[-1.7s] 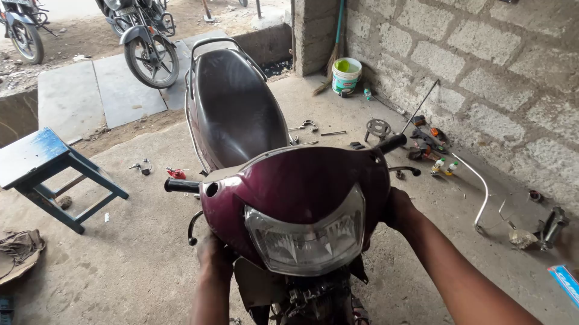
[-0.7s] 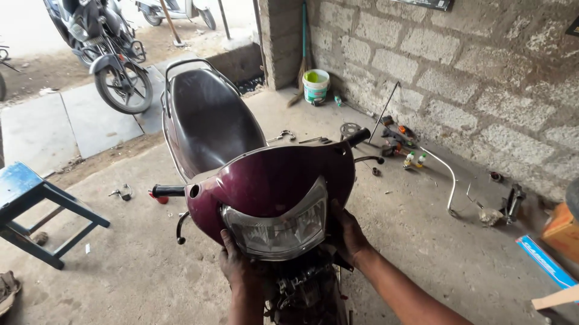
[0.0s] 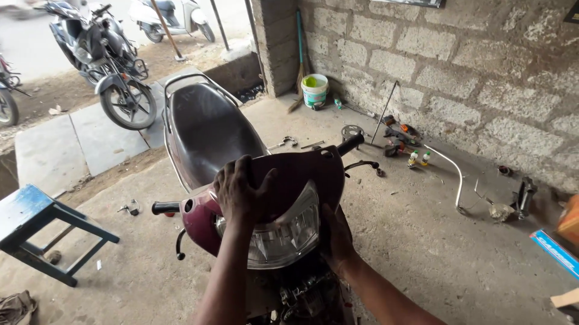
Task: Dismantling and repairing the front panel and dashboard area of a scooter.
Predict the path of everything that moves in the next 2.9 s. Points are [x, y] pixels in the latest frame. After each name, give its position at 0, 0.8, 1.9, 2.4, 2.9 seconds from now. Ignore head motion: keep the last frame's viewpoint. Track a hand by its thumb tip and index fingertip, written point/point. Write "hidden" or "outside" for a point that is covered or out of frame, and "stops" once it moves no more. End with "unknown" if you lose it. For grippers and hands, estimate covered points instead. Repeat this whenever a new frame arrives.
left hand: [276, 174]/[248, 158] [272, 170]/[248, 164] [271, 181]/[256, 171] stops
right hand: [326, 204]/[315, 197] [315, 225]/[305, 228] [329, 210]/[316, 194] [331, 213]/[311, 211] [331, 215]/[309, 218]

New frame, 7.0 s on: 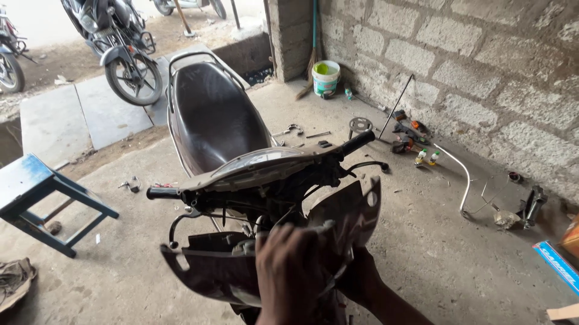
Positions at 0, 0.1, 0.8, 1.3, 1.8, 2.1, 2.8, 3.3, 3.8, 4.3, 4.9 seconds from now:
maroon scooter headlight cowl: [280, 262] [274, 250] [262, 218] [263, 205] [263, 204] [261, 207] [260, 210] stops
left hand: [320, 235]/[312, 237] [312, 215]/[306, 221] [270, 154]/[268, 153] [276, 152]/[270, 146] [274, 152]/[272, 151] [273, 155]/[268, 152] [272, 156]/[268, 155] [271, 157]/[268, 152] [266, 165]/[263, 160] [267, 170]/[265, 166] [270, 174]/[254, 168]
right hand: [335, 252]/[328, 242] [319, 260]/[324, 241] [333, 217]/[333, 222] [328, 211]/[324, 204] [324, 222]/[312, 220] [336, 217]/[319, 215] [335, 218]/[311, 216] [310, 253]/[310, 250] [317, 264]/[317, 251] [305, 245]/[300, 242] [318, 241]/[307, 242]

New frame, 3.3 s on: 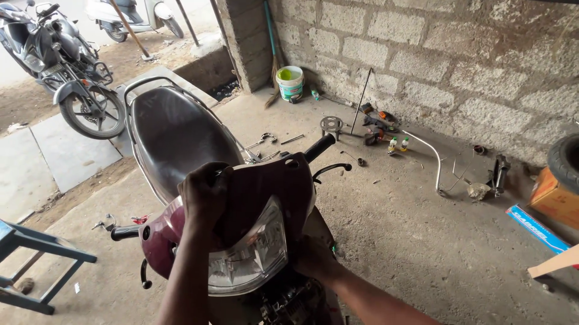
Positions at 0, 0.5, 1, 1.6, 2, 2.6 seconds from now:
maroon scooter headlight cowl: [235, 226] [232, 226] [229, 230] [233, 227] [233, 226] [223, 230]
left hand: [230, 169]/[227, 164] [228, 177]/[224, 173] [228, 183]/[226, 179] [232, 187]/[216, 183] [232, 183]/[218, 181] [215, 271]/[232, 263]
right hand: [292, 254]/[291, 251] [300, 263]/[299, 250] [281, 249]/[279, 246] [295, 242]/[287, 243] [251, 232]/[256, 207] [197, 204]/[195, 177]

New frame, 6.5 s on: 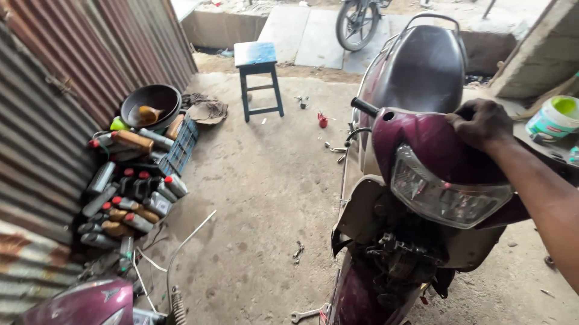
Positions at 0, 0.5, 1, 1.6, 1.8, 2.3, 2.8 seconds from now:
maroon scooter headlight cowl: [450, 167] [462, 174] [470, 173] [479, 180] [487, 183] [484, 177] [473, 185]
right hand: [447, 117]/[456, 117] [453, 124]/[459, 125] [462, 123]/[475, 119] [480, 130]/[492, 129] [482, 133]/[494, 130] [483, 131]/[497, 127] [483, 139]/[494, 132]

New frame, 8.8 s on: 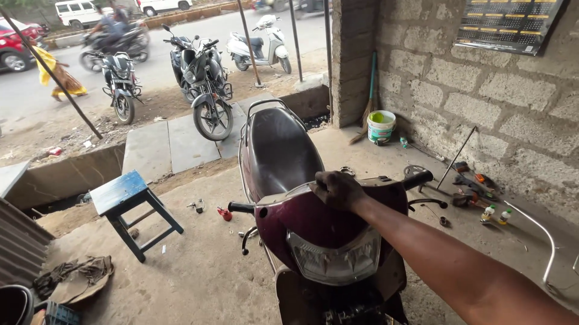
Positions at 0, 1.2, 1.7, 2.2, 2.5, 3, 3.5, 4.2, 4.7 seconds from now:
maroon scooter headlight cowl: [331, 232] [328, 246] [331, 246] [324, 244] [325, 240] [324, 246] [327, 245] [346, 232] [359, 219]
right hand: [311, 188]/[323, 188] [344, 222]/[355, 197] unknown

